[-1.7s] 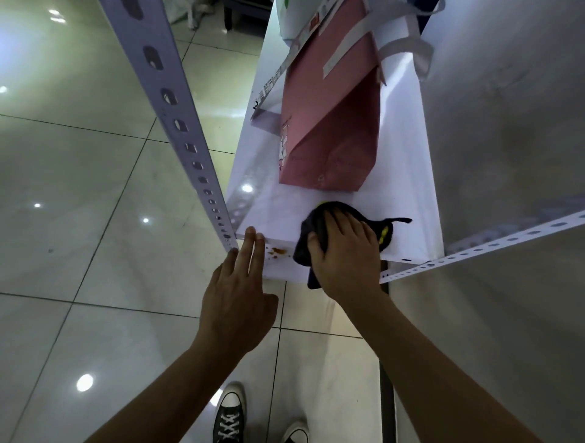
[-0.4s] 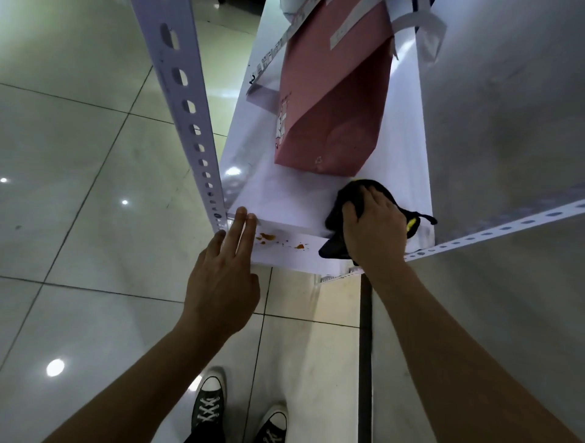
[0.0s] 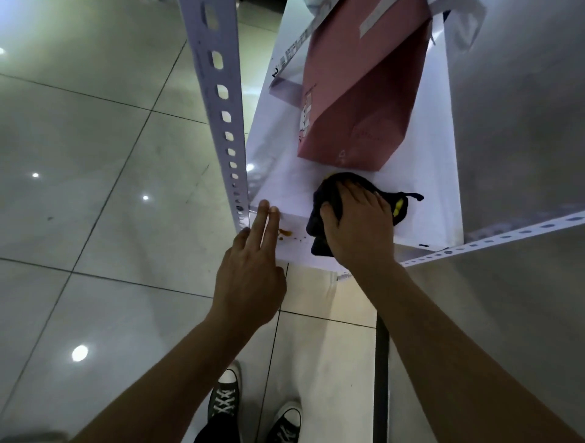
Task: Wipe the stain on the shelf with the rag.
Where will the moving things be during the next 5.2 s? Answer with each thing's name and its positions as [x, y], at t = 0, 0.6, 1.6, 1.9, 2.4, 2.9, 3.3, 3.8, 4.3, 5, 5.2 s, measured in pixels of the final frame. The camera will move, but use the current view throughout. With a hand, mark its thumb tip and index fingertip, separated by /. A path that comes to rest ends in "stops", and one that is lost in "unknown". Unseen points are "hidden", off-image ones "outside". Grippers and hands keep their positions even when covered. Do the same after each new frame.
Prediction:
dark gray and yellow rag: [352, 206] [338, 227] [323, 250] [322, 248] [276, 240] [267, 235] [283, 246] [286, 243] [315, 254] [321, 260] [318, 262]
left hand: [272, 267]/[270, 207] [267, 300]/[270, 249] [274, 285]/[278, 257] [273, 279]/[275, 256] [262, 280]/[262, 260] [259, 274]/[263, 267] [261, 274]/[262, 263] [260, 275]/[265, 264] [265, 277]/[269, 258] [272, 275]/[271, 258] [271, 279]/[272, 263]
right hand: [330, 203]/[338, 186] [320, 235]/[322, 211] [321, 247]/[328, 232] [307, 253]/[318, 235] [270, 243]/[270, 227] [261, 240]/[258, 227] [276, 244]/[273, 231] [281, 242]/[280, 231] [308, 254]/[311, 242] [312, 264]/[322, 252] [312, 261]/[323, 252]

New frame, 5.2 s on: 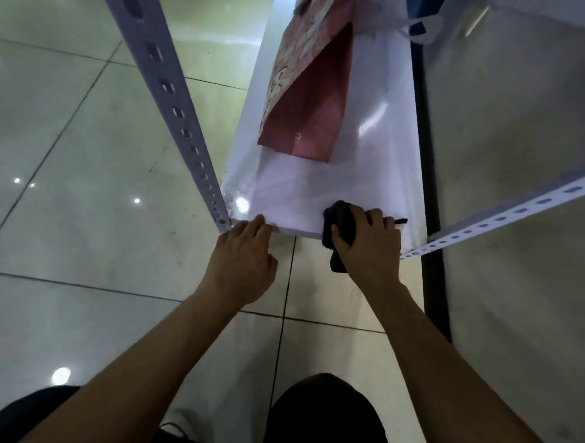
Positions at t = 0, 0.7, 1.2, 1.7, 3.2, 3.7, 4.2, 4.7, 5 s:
dark gray and yellow rag: [345, 230] outside hidden hidden hidden hidden hidden hidden hidden

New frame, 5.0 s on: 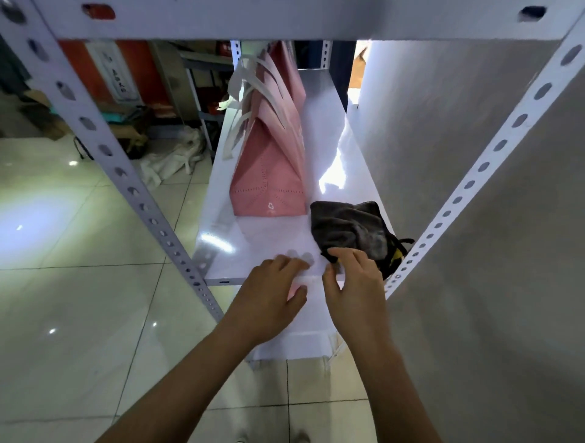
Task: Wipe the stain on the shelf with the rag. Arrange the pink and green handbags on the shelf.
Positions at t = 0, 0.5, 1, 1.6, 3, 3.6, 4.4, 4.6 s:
left hand: [308, 284]/[310, 261] [211, 312]/[219, 295] outside/[17, 341] outside [5, 117]/[19, 115] [88, 47]/[98, 46] outside outside
right hand: [329, 266]/[331, 250] [249, 291]/[246, 276] [60, 352]/[62, 332] outside [36, 126]/[41, 121] [108, 56]/[114, 52] outside outside

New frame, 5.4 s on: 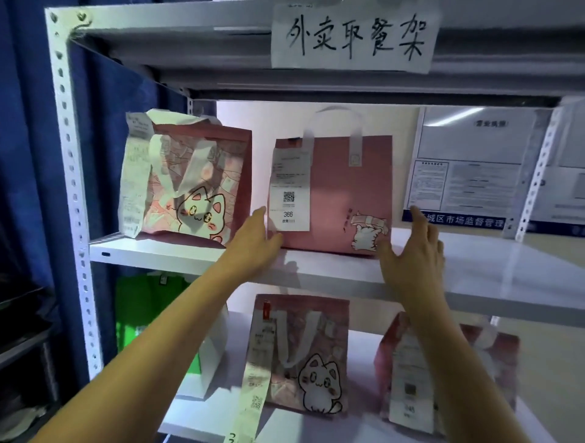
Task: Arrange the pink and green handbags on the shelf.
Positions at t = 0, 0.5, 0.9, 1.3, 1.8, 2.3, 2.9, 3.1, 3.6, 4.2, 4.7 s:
plain pink handbag with receipt 366: [331, 194] [347, 193] [397, 195] [485, 205] [551, 210] [464, 252] stops
left hand: [280, 231]/[271, 206] [293, 226]/[289, 215] [344, 230]/[341, 217] [437, 240]/[428, 224] [503, 260]/[487, 236] [505, 323]/[493, 287] [379, 406]/[376, 381] [325, 429]/[328, 401] outside outside outside
right hand: [382, 240]/[411, 211] [396, 237]/[410, 220] [467, 240]/[464, 233] [579, 250]/[571, 243] outside [583, 314]/outside [411, 386]/[412, 352] [357, 400]/[358, 372] outside/[282, 427] outside outside

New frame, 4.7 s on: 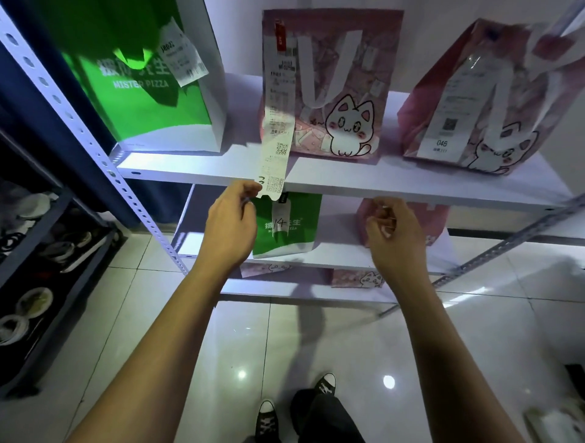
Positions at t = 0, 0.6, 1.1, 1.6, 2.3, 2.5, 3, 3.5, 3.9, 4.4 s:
plain pink handbag with long receipt marked 2: [422, 222] [422, 222] [422, 222] [422, 222] [420, 227] [426, 245] [448, 289] [499, 249] hidden hidden
left hand: [245, 204]/[259, 187] [315, 238]/[327, 228] [354, 262]/[370, 252] [382, 246]/[387, 233] [392, 227]/[394, 224] [392, 243]/[388, 236] [395, 284]/[395, 266] [400, 267]/[412, 208] unknown
right hand: [374, 221]/[376, 205] [395, 286]/[398, 270] [439, 302]/[439, 287] [442, 251]/[444, 240] [446, 231]/[451, 227] [460, 253]/[458, 248] [499, 302]/[501, 294] outside unknown

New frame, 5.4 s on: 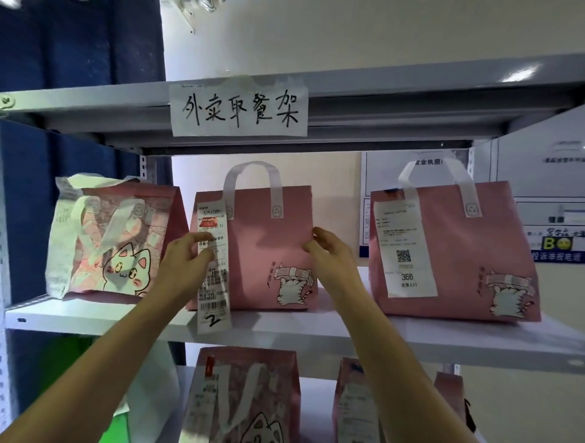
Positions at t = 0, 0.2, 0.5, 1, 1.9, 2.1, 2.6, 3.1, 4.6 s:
plain pink handbag with receipt 366: [452, 251] [452, 251] [452, 251] [448, 251] [509, 364] outside outside outside outside
left hand: [212, 249]/[218, 234] [216, 248]/[216, 230] [306, 255]/[304, 228] [395, 288]/[385, 255] outside/[346, 355] outside outside outside outside
right hand: [308, 243]/[309, 227] [324, 239]/[329, 219] [412, 230]/[416, 208] [520, 268]/[529, 253] outside outside outside outside outside

